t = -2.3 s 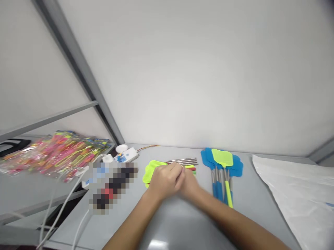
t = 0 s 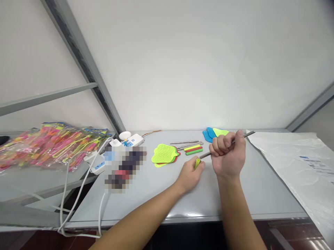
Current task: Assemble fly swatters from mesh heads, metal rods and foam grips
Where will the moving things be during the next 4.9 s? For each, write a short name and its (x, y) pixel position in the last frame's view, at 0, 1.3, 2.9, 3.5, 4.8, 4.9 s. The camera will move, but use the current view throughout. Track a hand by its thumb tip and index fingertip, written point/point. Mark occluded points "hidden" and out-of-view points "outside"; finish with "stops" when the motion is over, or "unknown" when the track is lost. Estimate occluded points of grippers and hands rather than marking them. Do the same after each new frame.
yellow mesh swatter head: (165, 153) (165, 153) hidden (194, 129) (225, 138) (223, 140)
telescopic metal rod: (228, 144) (222, 165) (163, 136) (192, 152) (210, 155) (209, 155)
yellow foam grip: (197, 164) (204, 173) hidden hidden hidden hidden
left hand: (204, 162)/(199, 169) (215, 176)/(205, 175) (168, 145)/(174, 149) (192, 162)/(197, 166) (203, 163)/(205, 171) (203, 162)/(206, 171)
right hand: (241, 131)/(231, 149) (235, 145)/(232, 161) unknown

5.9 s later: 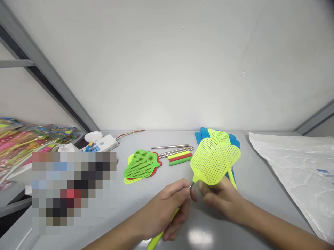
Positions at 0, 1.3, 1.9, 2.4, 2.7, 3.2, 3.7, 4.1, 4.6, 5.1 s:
yellow mesh swatter head: (214, 160) (204, 144) (292, 141) outside outside hidden hidden hidden hidden hidden
telescopic metal rod: (188, 190) (183, 194) (209, 197) (233, 206) (262, 199) (303, 225) outside hidden hidden hidden
yellow foam grip: (158, 237) (166, 234) outside outside outside outside outside outside outside outside
left hand: (189, 187)/(194, 200) (186, 179)/(188, 201) (195, 209)/(201, 237) (203, 216)/(191, 240) (204, 215)/(190, 222) outside outside outside outside outside
right hand: (201, 192)/(204, 197) (197, 166)/(196, 182) (227, 174)/(213, 174) (270, 184)/(253, 186) (307, 184)/(288, 182) (317, 216)/(285, 211) outside outside outside outside

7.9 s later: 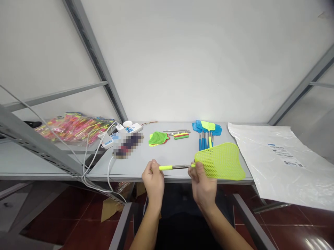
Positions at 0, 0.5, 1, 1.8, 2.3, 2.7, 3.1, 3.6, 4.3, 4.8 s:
yellow mesh swatter head: (221, 162) (212, 141) (193, 114) (201, 125) stops
telescopic metal rod: (181, 167) (189, 156) (194, 123) (203, 134) stops
yellow foam grip: (163, 168) (173, 167) (195, 129) (203, 138) stops
telescopic metal rod: (175, 131) (175, 131) (175, 131) (175, 131) (175, 131) (173, 130) (196, 107) (223, 133) (206, 142) (200, 138)
green foam grip: (181, 138) (181, 138) (181, 138) (181, 138) (181, 138) (181, 138) (181, 138) (183, 144) (183, 155) (183, 153)
left hand: (152, 160)/(156, 170) (176, 166)/(174, 174) (197, 131)/(195, 138) (202, 135)/(200, 139) (163, 139)/(163, 143) (160, 138)/(161, 140) (172, 140)/(172, 138) (175, 145)/(175, 145) (183, 151)/(185, 149) (182, 148)/(186, 150)
right hand: (202, 162)/(202, 169) (194, 146)/(192, 145) (209, 135)/(208, 137) (212, 138)/(211, 140) (187, 130)/(187, 133) (169, 128)/(170, 129) (189, 106)/(189, 104) (237, 120)/(224, 129) (223, 122)/(209, 136) (205, 114)/(196, 130)

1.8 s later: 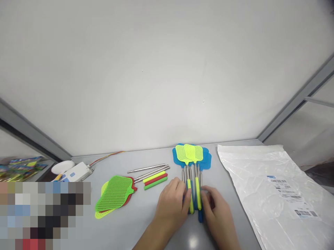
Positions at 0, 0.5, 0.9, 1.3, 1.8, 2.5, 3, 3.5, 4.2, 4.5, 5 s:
telescopic metal rod: (146, 168) (146, 168) (145, 170) (172, 153) (225, 218) (195, 243) (182, 235) (186, 240) outside (163, 242) (148, 226)
green foam grip: (156, 183) (156, 183) (156, 183) (156, 183) (159, 200) (156, 241) (157, 235) (160, 231) (156, 242) outside outside
left hand: (188, 190)/(185, 198) (118, 213)/(119, 223) (112, 215)/(114, 217) (137, 205)/(139, 199) (143, 216)/(144, 214) outside/(159, 243) (151, 246)/(159, 243) (154, 247)/(162, 243) outside outside outside
right hand: (203, 193)/(201, 190) (163, 186)/(163, 187) (139, 171)/(139, 172) (159, 159)/(160, 154) (261, 221)/(235, 241) outside outside outside outside outside (122, 233)/outside

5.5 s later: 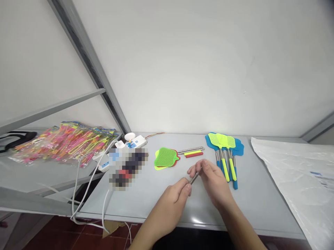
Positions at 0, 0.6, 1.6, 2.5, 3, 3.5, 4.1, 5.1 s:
telescopic metal rod: (196, 176) (235, 205) (313, 212) (269, 212) (241, 193) (204, 193) (179, 194) (189, 180)
green foam grip: hidden hidden (160, 236) (156, 208) (151, 201) (158, 199) (144, 196) (166, 184)
left hand: (190, 185)/(189, 199) (180, 235)/(174, 249) (172, 234)/(167, 238) (169, 209)/(168, 211) (163, 202)/(163, 204) (166, 200)/(167, 204) (157, 198)/(156, 201) (176, 184)/(175, 187)
right hand: (208, 158)/(201, 168) (239, 201)/(223, 202) (288, 199)/(269, 193) (255, 193)/(238, 197) (308, 178)/(295, 175) (243, 168)/(223, 163) (197, 195)/(198, 203) (203, 178)/(204, 184)

